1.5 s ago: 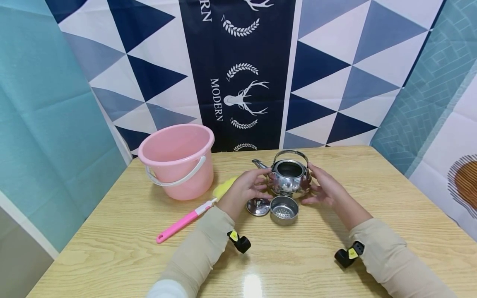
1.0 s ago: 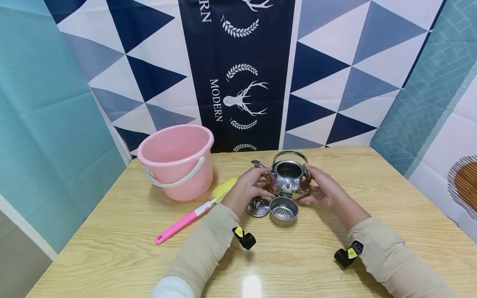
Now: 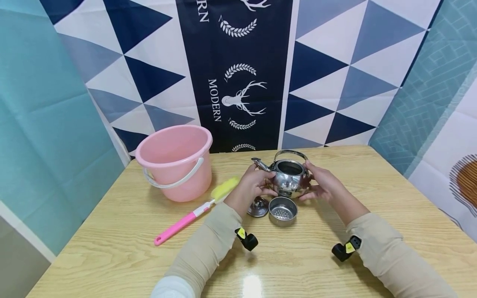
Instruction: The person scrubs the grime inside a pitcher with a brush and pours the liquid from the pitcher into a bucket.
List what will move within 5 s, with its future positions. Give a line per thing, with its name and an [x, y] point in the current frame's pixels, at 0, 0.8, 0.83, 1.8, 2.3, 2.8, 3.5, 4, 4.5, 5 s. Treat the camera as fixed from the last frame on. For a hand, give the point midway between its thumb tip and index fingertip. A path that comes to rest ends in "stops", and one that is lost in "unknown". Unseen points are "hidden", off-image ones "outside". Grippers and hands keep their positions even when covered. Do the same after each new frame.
stainless steel teapot: [288, 177] [286, 180] [286, 180] [280, 178] [273, 172] [266, 161] [251, 146] [236, 137] [216, 136] [196, 130]
left hand: [278, 169] [275, 172] [275, 173] [270, 169] [263, 164] [255, 155] [241, 140] [226, 131] [204, 127] [184, 122]
right hand: [311, 164] [309, 167] [309, 167] [302, 163] [295, 156] [288, 145] [274, 126] [259, 117] [239, 112] [218, 107]

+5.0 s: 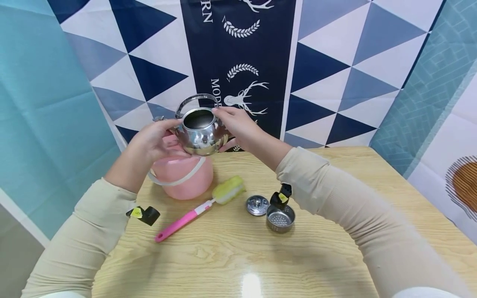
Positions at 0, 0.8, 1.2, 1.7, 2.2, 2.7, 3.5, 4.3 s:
stainless steel teapot: [200, 131] [188, 125] [188, 121] [188, 117] [187, 112] [186, 110] [185, 105] [184, 102]
left hand: [189, 122] [179, 115] [176, 106] [178, 107] [177, 104] [174, 99] [170, 99] [169, 98]
right hand: [222, 108] [206, 104] [205, 102] stops

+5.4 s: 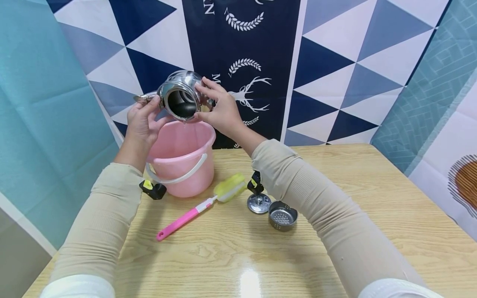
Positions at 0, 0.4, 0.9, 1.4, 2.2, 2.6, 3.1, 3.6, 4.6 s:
stainless steel teapot: [183, 94] [181, 93] [181, 92] [179, 90] [179, 88] [179, 86] [178, 85] stops

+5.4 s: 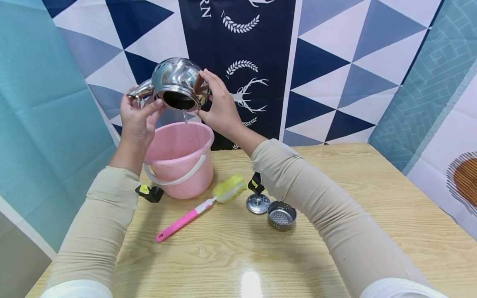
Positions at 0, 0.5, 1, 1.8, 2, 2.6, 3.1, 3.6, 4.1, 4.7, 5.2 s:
stainless steel teapot: [178, 83] [178, 83] [176, 84] [181, 90] [181, 90] [180, 91] [179, 90] [179, 93] [179, 93] [179, 97] [180, 100]
left hand: [158, 92] [159, 96] [161, 98] [167, 105] [168, 106] [169, 108] [171, 108] [173, 108] [173, 107] [175, 109] [176, 115]
right hand: [204, 91] [207, 92] [207, 92] [209, 99] [210, 99] [209, 99] [209, 98] [211, 100] [211, 99] [208, 103] [204, 108]

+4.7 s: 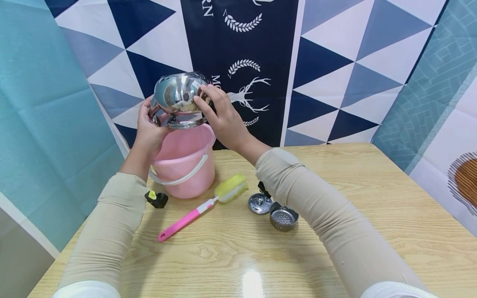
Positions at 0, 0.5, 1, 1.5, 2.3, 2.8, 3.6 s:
stainless steel teapot: [180, 96] [181, 99] [191, 113] [203, 116] [235, 127] [261, 140] hidden
left hand: [176, 108] [177, 114] [180, 113] [185, 114] [215, 122] [241, 134] unknown
right hand: [210, 102] [206, 108] [208, 113] [217, 109] [255, 116] [287, 129] unknown

